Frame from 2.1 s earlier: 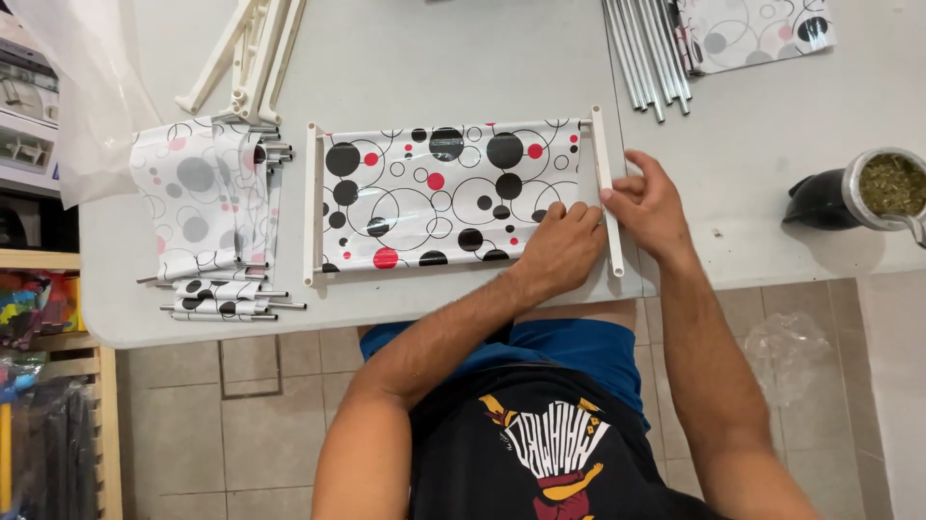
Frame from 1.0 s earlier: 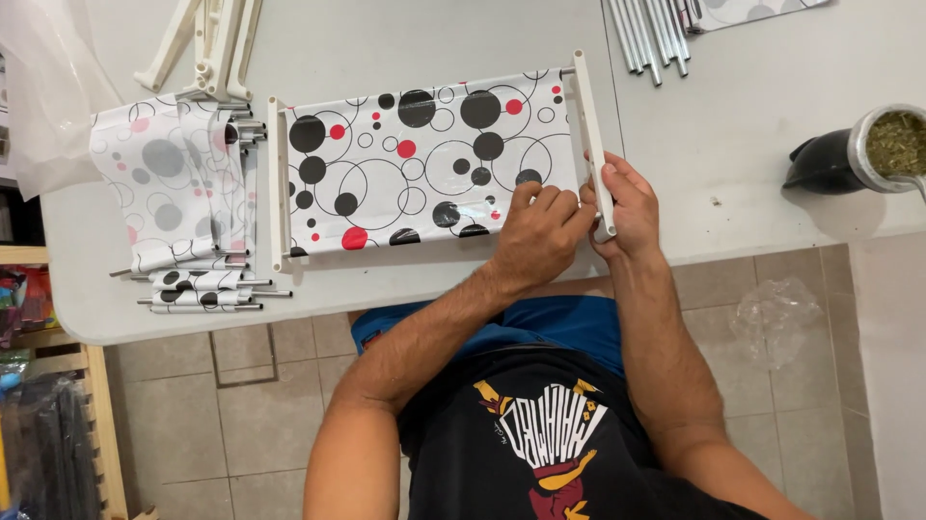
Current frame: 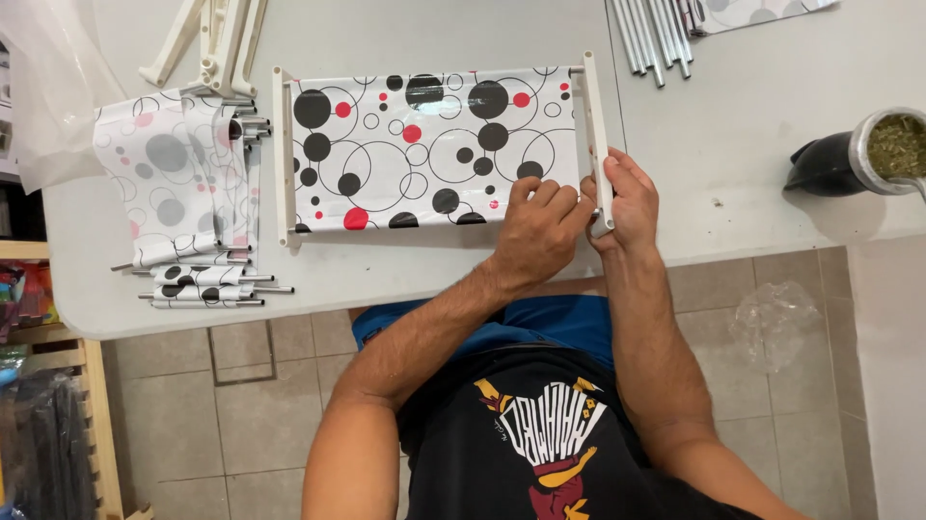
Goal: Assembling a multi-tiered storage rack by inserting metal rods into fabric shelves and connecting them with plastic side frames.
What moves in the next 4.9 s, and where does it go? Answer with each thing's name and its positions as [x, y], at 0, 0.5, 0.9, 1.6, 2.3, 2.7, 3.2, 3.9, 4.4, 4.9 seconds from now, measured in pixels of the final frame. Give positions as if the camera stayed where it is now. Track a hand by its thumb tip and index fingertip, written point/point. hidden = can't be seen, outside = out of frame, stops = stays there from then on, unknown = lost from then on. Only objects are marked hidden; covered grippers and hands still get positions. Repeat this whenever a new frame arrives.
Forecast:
circle-patterned shelf with white side frames: [435, 149] [430, 153] [429, 150] [466, 155] [495, 176] [486, 179] [495, 210] [499, 211] [505, 150] [498, 143]
left hand: [578, 206]/[583, 211] [576, 206]/[578, 210] [582, 209]/[579, 214] [414, 183]/[390, 156] [315, 196]/[314, 169] [305, 197]/[299, 166] [184, 195]/[237, 183] [200, 204]/[225, 225] [322, 210]/[351, 231] [296, 207]/[336, 242]
right hand: [606, 159]/[595, 146] [604, 162]/[594, 153] [601, 164]/[590, 153] [642, 181]/[633, 164] [674, 165]/[659, 127] [664, 163]/[644, 131] [835, 90]/[753, 82] [809, 102]/[781, 130] [659, 175]/[656, 193] [695, 153]/[654, 193]

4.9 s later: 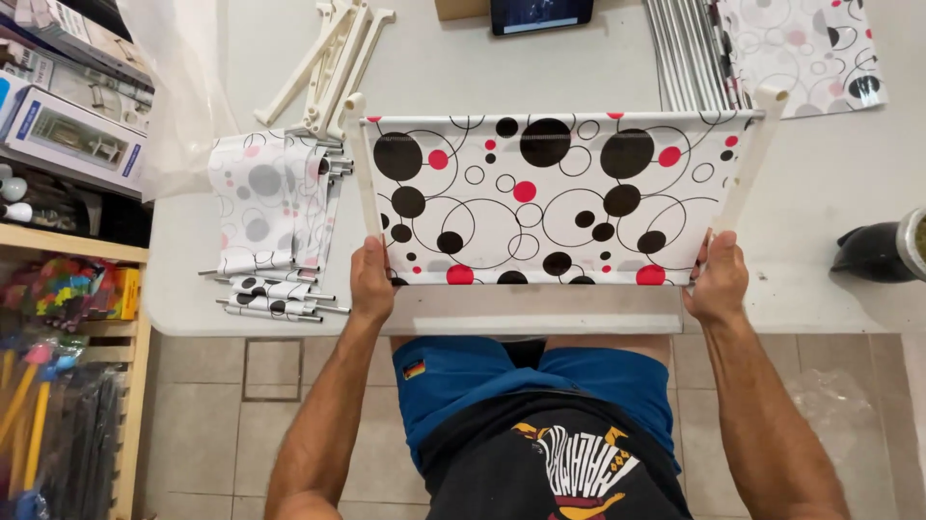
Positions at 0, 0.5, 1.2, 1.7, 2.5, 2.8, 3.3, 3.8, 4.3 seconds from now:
circle-patterned shelf with white side frames: [550, 198] [530, 134] [536, 101] stops
circle-patterned fabric sheet: [803, 52] [803, 52] [803, 52] [803, 52] [792, 27] [679, 84] [567, 247] [561, 253] [561, 253]
left hand: [366, 234]/[393, 270] [399, 187]/[377, 171] [397, 151]/[377, 128] [354, 88]/[337, 73] [436, 138]/[414, 111] [549, 288]/[549, 276] [559, 352]/[561, 296] [524, 316]/[530, 286] [518, 324]/[527, 301]
right hand: [736, 226]/[695, 258] [650, 171]/[679, 143] [666, 130]/[675, 111] [681, 129]/[698, 128] [792, 65]/[793, 69] [610, 239]/[614, 248] [624, 339]/[635, 331] outside outside

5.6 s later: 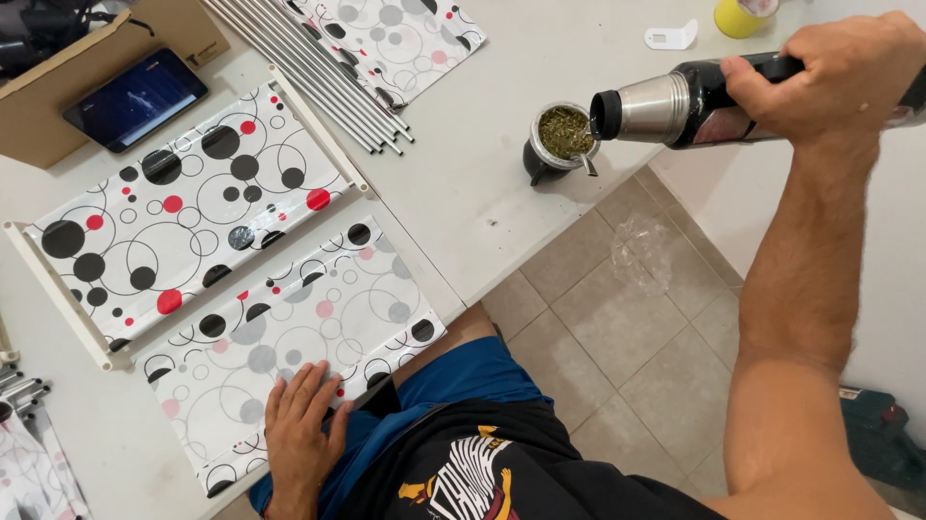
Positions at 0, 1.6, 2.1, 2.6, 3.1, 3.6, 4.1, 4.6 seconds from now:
steel thermos with black handle: [745, 101] [706, 73] [565, 122] stops
mate cup with metal straw: [560, 140] [560, 140] [560, 140] [560, 140] [554, 153] [432, 330] [373, 454] [351, 466]
right hand: [736, 55]/[804, 81] outside/[796, 50] unknown

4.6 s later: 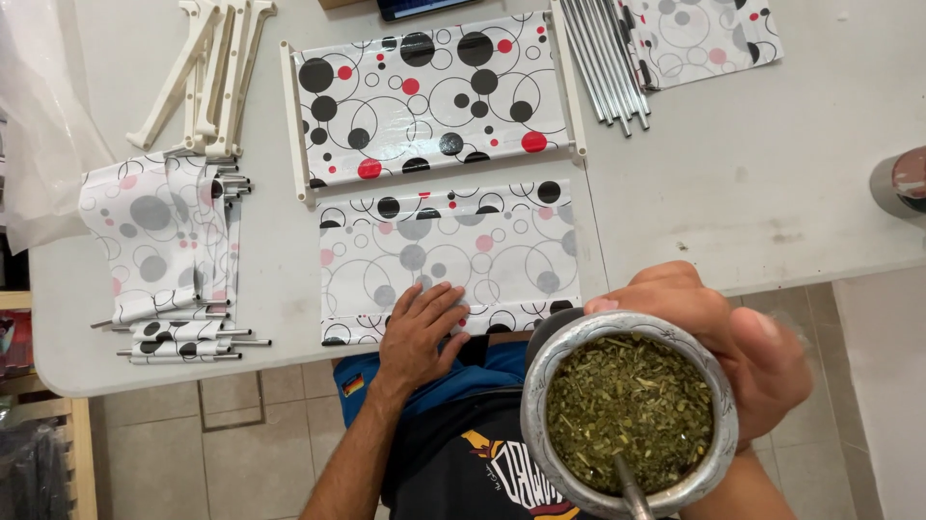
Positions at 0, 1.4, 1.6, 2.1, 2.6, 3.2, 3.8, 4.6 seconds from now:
mate cup with metal straw: [627, 412] [629, 393] [651, 338] [854, 199] [830, 202] stops
left hand: [468, 330]/[468, 309] [468, 330]/[467, 309] [467, 331]/[466, 310] [466, 332]/[464, 310] [464, 334]/[463, 310] [464, 333]/[463, 310] [374, 227]/[359, 201] [471, 325]/[467, 283]
right hand: [752, 324]/[615, 322] [744, 313]/[618, 315] [634, 357]/[714, 277] [812, 190]/[884, 191] [826, 197]/[859, 184] [800, 257]/[829, 267] [595, 257]/[608, 258] [593, 99]/[607, 94]

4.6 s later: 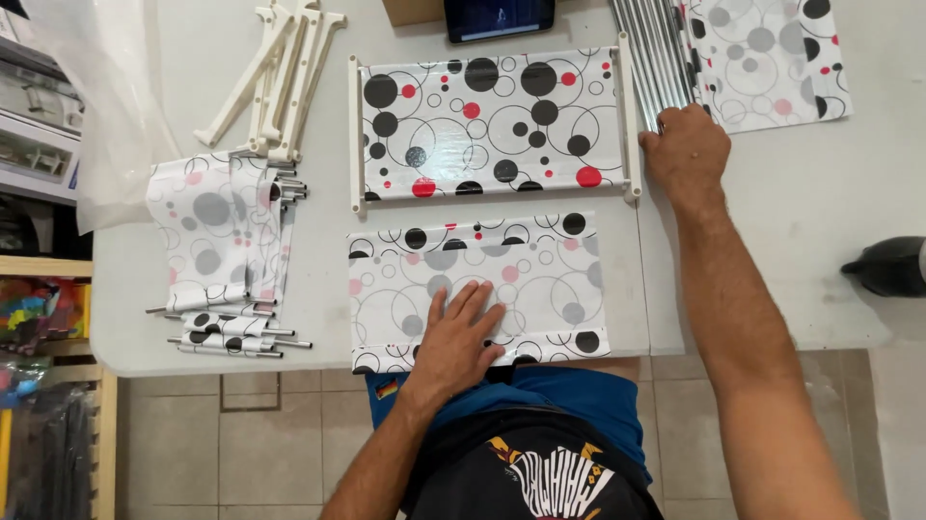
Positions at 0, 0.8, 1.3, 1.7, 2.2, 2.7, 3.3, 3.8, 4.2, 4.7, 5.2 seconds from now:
circle-patterned fabric sheet: [476, 292] [469, 312] [465, 312] [469, 315] [470, 318] [469, 318] [464, 320] [441, 303] [472, 307] [452, 290] [440, 284]
silver metal rod: hidden [708, 149] [672, 224] [713, 291] [746, 343] [736, 344] [727, 330] [625, 277] [479, 285] [432, 255] [434, 268]
silver metal rod: hidden [728, 112] [736, 172] [739, 207] [727, 268] [717, 269] [663, 246] [613, 182] [600, 131] [624, 162] [708, 282]
left hand: [504, 348]/[504, 306] [494, 358]/[493, 318] [557, 246]/[549, 228] [539, 242]/[557, 238] [540, 237]/[557, 227] [534, 240]/[557, 229] [570, 263]/[574, 265] [544, 245]/[541, 249] [575, 247]/[571, 252] [538, 220]/[547, 218] [552, 357]/[550, 338]
right hand: [647, 134]/[662, 130] [696, 204]/[686, 206] [720, 290]/[712, 281] [773, 318]/[777, 316] [771, 339]/[782, 345] [764, 338]/[776, 346] [732, 295]/[750, 291] [678, 240]/[690, 238] [636, 244]/[638, 238] [662, 261]/[662, 256] [771, 346]/[767, 331]

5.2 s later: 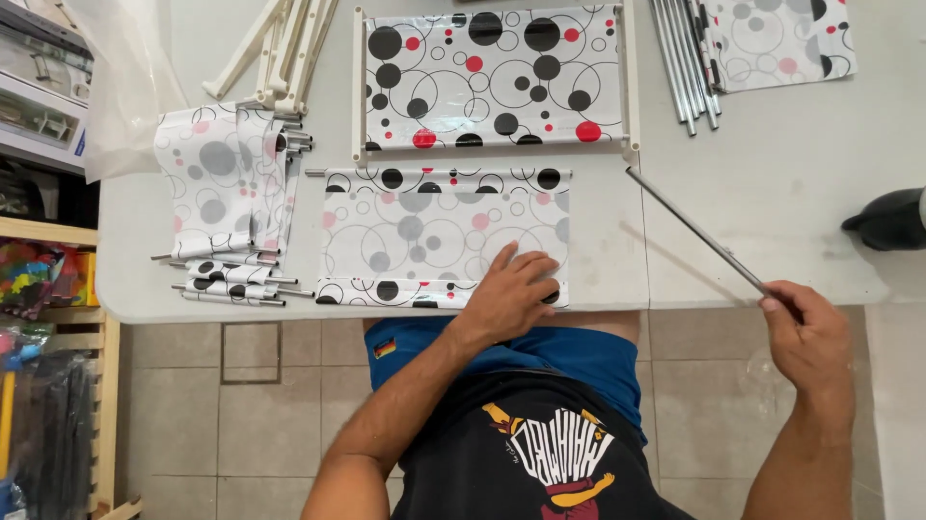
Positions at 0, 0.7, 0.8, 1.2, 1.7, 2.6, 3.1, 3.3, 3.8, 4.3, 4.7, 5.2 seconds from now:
circle-patterned fabric sheet: [443, 238] [439, 241] [440, 241] [439, 242] [439, 239] [454, 231] [479, 232] [493, 236] [489, 258] [489, 260] [497, 260] [489, 244]
silver metal rod: [437, 172] [437, 172] [437, 172] [437, 172] [437, 172] [437, 172] [437, 172] [469, 195] hidden hidden hidden hidden
silver metal rod: [709, 241] [726, 340] [723, 344] [714, 344] [715, 313] [552, 285] [467, 291] [476, 286] [451, 256] [460, 256] [472, 255] [522, 240]
left hand: [552, 312]/[550, 293] [545, 304]/[545, 288] [545, 301]/[545, 288] [544, 299]/[545, 288] [541, 302]/[543, 289] [532, 285]/[537, 283] [552, 284]/[559, 284] [497, 280]/[505, 282] [483, 250]/[497, 246] [466, 244]/[491, 246] [467, 243]/[490, 244] [463, 239]/[480, 236]
right hand: [770, 302]/[766, 288] [749, 354]/[749, 347] [744, 357]/[745, 352] [735, 357]/[736, 352] [728, 323]/[729, 312] [642, 286]/[654, 262] [590, 286]/[572, 275] [601, 286]/[608, 270] [605, 273]/[610, 260] [662, 246]/[664, 236] [671, 240]/[672, 235] [615, 265]/[629, 221]

